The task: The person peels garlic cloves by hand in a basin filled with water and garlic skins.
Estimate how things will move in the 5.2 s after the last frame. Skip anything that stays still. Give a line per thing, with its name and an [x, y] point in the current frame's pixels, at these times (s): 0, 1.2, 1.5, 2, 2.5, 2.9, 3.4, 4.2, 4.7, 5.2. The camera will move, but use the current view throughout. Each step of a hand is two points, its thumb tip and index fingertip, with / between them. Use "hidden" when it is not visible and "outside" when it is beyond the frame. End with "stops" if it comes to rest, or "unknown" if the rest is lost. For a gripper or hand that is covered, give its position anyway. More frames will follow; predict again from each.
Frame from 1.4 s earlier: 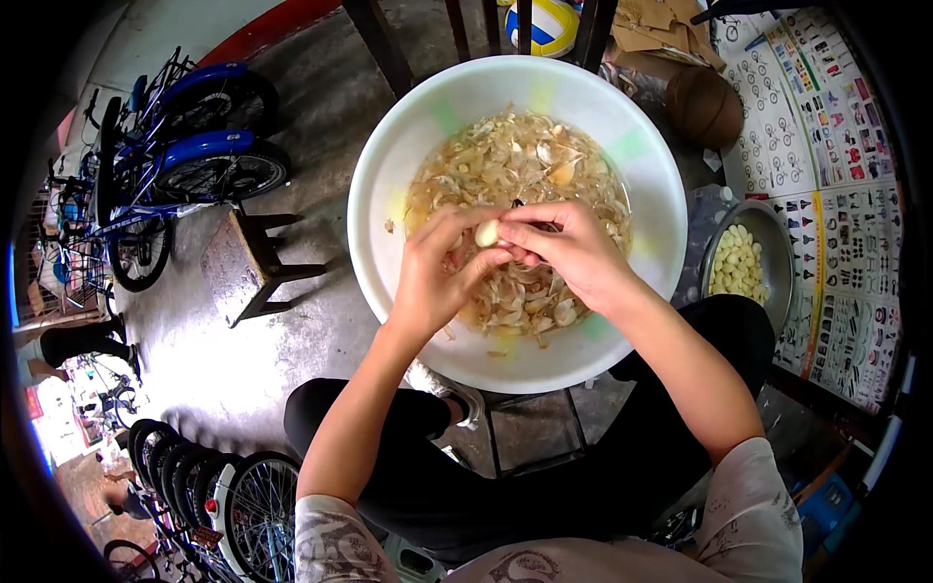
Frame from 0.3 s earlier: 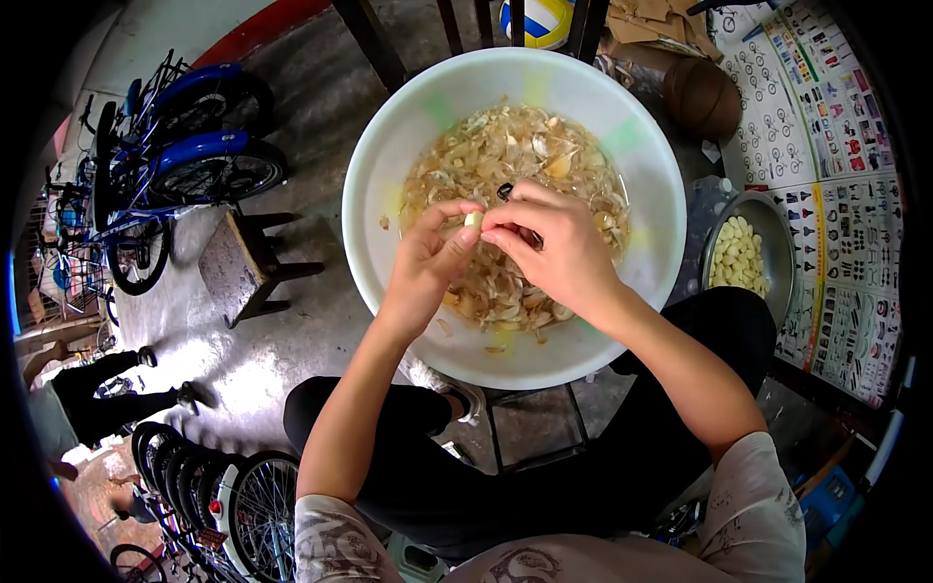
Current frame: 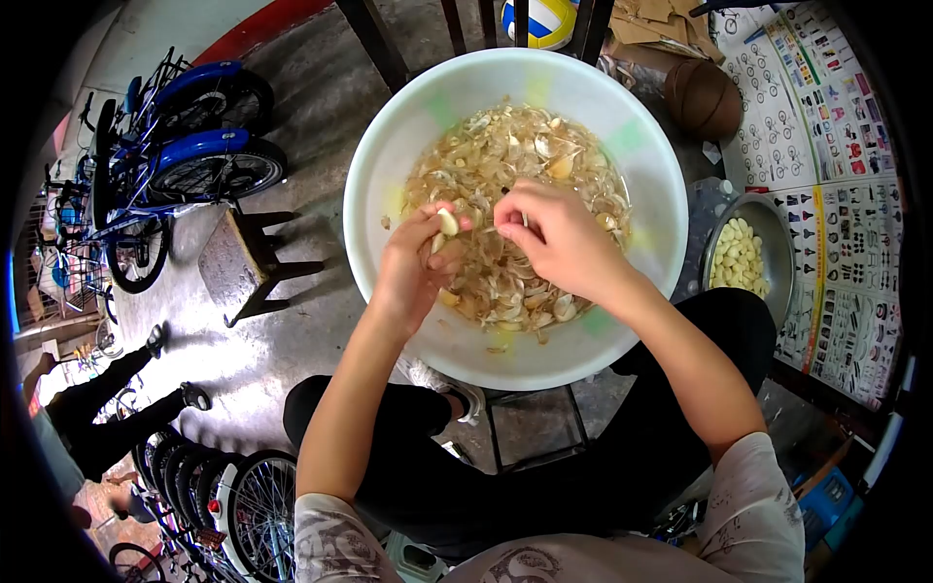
pale garlic clove: [448, 222] hidden hidden hidden hidden hidden hidden hidden hidden [444, 254]
yellowish garlic clove: [561, 166] [559, 168] [553, 165] [542, 160] [484, 207] [475, 214] [482, 223] [472, 221] [469, 214] [477, 222]
left hand: [439, 208]/[450, 208] [446, 207]/[458, 209] [459, 217]/[472, 217] [467, 199]/[479, 197] [493, 222]/[481, 192] [484, 221]/[481, 193] [478, 231]/[483, 202] [480, 237]/[474, 211] [469, 220]/[482, 202] [485, 236]/[477, 207]
right hand: [506, 232]/[507, 225] [568, 184]/[552, 169] [566, 191]/[561, 181] [537, 176]/[537, 158] [504, 214]/[484, 179] [502, 238]/[486, 199] [502, 239]/[483, 202] [500, 215]/[482, 204] [510, 210]/[505, 190] [501, 224]/[500, 210]

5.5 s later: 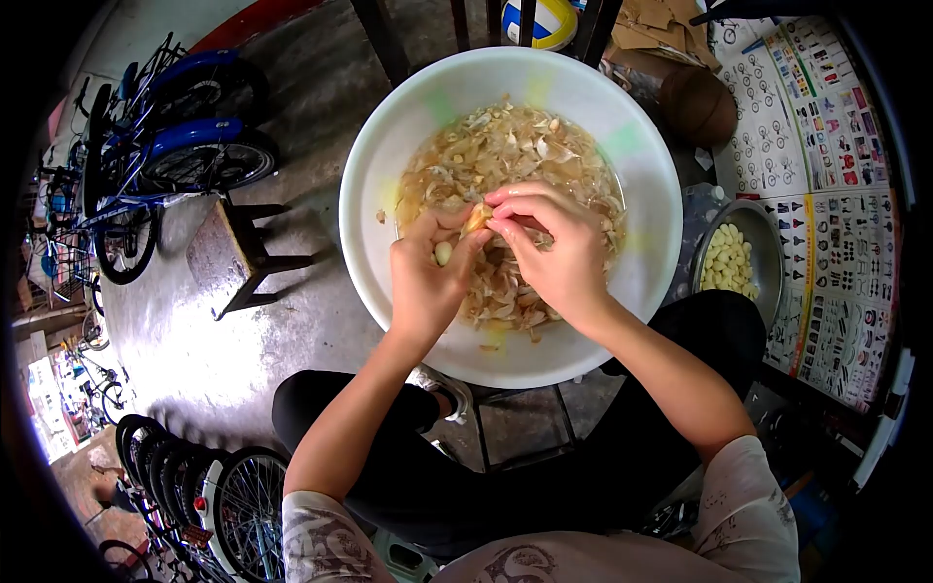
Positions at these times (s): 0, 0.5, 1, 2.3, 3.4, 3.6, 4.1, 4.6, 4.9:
pale garlic clove: [443, 252] [440, 248] hidden [424, 251] hidden hidden [441, 220] [492, 226] [510, 243]
yellowish garlic clove: [480, 217] [481, 220] [434, 201] [489, 221] [531, 234] [529, 218] [523, 235] [498, 250] [494, 255]
small peeled garlic clove: hidden hidden hidden hidden hidden hidden [437, 240] [489, 246] [502, 244]
left hand: [482, 233]/[467, 218] [484, 234]/[473, 222] [441, 201]/[448, 196] [458, 231]/[458, 222] [467, 230]/[470, 222] [461, 228]/[458, 212] [405, 198]/[453, 192] [472, 221]/[503, 198] [474, 224]/[486, 196]
right hand: [499, 220]/[505, 213] [498, 224]/[502, 216] [495, 226]/[499, 219] [484, 240]/[477, 213] [512, 202]/[504, 214] [519, 195]/[509, 214] [516, 218]/[497, 209] [520, 199]/[485, 216] [516, 208]/[489, 220]

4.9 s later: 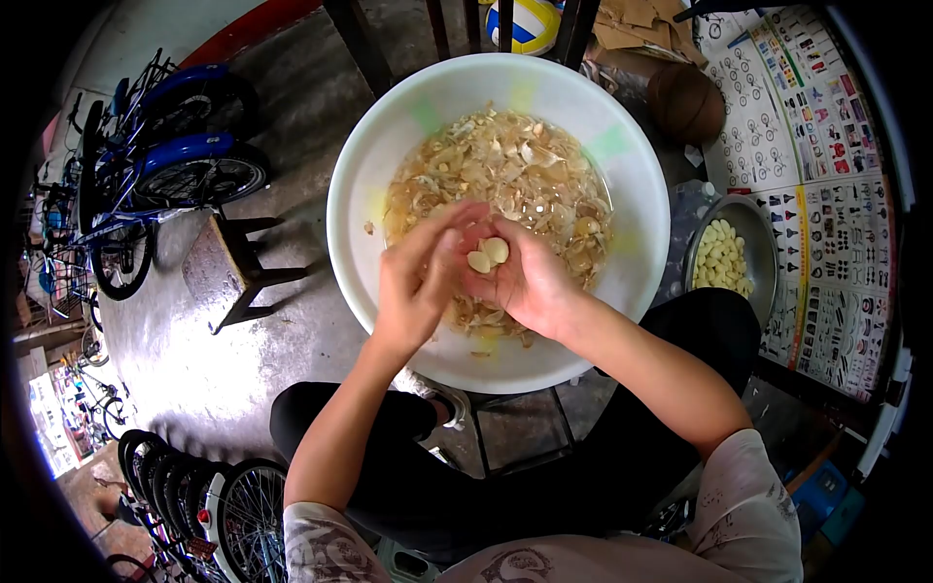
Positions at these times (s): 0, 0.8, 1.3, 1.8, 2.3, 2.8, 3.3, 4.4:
left hand: [456, 232]/[468, 204] [453, 244]/[453, 243] [458, 269]/[460, 212] [446, 253]/[453, 215] [459, 234]/[459, 198] [466, 214]/[462, 159] [474, 228]/[468, 192] [412, 198]/[416, 184]
right hand: [500, 214]/[474, 227] [753, 252]/[745, 274] [726, 279]/[730, 264] [545, 200]/[542, 184] [511, 204]/[505, 185] [481, 179]/[485, 122] [499, 199]/[484, 194] [503, 314]/[501, 291]

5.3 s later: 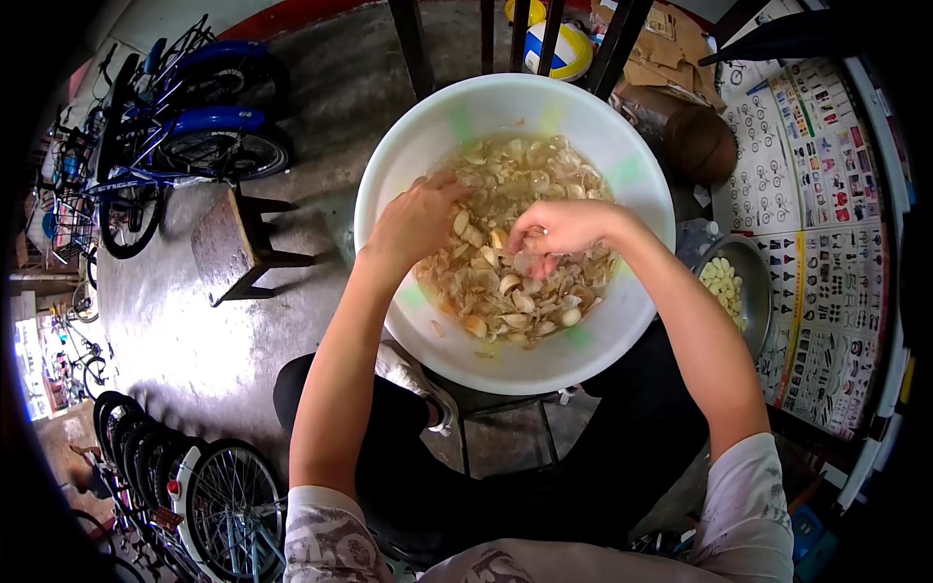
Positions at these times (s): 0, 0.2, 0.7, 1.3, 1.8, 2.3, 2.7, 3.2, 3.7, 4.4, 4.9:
left hand: [440, 221]/[465, 190] [455, 214]/[475, 179] [462, 176]/[469, 146] [476, 177]/[482, 153] [478, 201]/[486, 189] [473, 192]/[486, 181] [465, 176]/[479, 169] [481, 185]/[493, 144] [491, 220]/[504, 193] [470, 192]/[482, 177] [452, 166]/[468, 138]
right hand: [530, 250]/[513, 256] [524, 235]/[514, 240] [555, 155]/[531, 127] [522, 179]/[503, 151] [538, 218]/[510, 217] [518, 184]/[510, 193] [529, 193]/[510, 188] [529, 190]/[514, 179] [534, 215]/[518, 205] [520, 162]/[508, 153] [524, 153]/[510, 145]

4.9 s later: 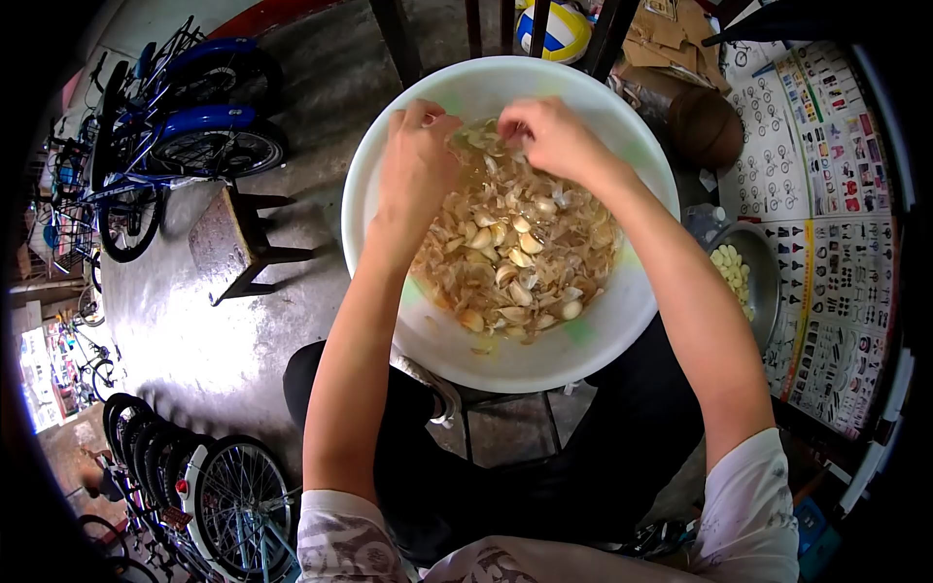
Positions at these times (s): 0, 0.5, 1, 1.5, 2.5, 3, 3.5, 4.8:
left hand: [441, 155]/[457, 125] [450, 182]/[460, 155] [449, 189]/[465, 166] [428, 166]/[448, 141] [446, 253]/[464, 212] [444, 261]/[459, 232] [447, 237]/[458, 230] [445, 257]/[453, 224]
right hand: [518, 139]/[503, 131] [478, 241]/[459, 204] [505, 276]/[472, 263] [527, 280]/[513, 281] [493, 245]/[474, 239] [540, 282]/[517, 271] [548, 286]/[535, 282] [479, 195]/[467, 166]

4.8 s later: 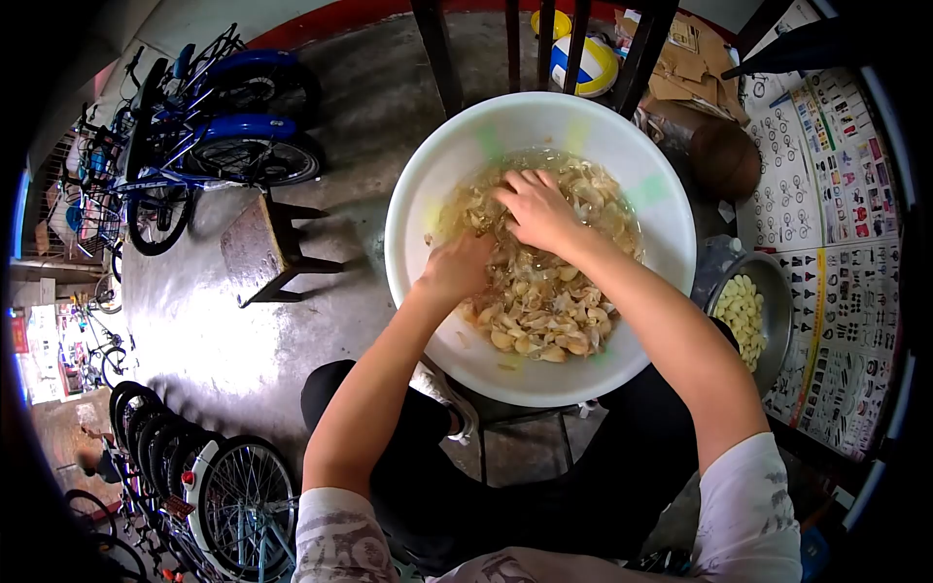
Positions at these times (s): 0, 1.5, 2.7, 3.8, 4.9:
left hand: [477, 278]/[487, 247] [488, 248]/[498, 226] [485, 212]/[506, 197] [448, 215]/[457, 194] [482, 229]/[483, 210]
right hand: [512, 221]/[501, 193] [556, 240]/[543, 238] [593, 205]/[591, 204] [575, 173]/[571, 184] [526, 195]/[541, 203]

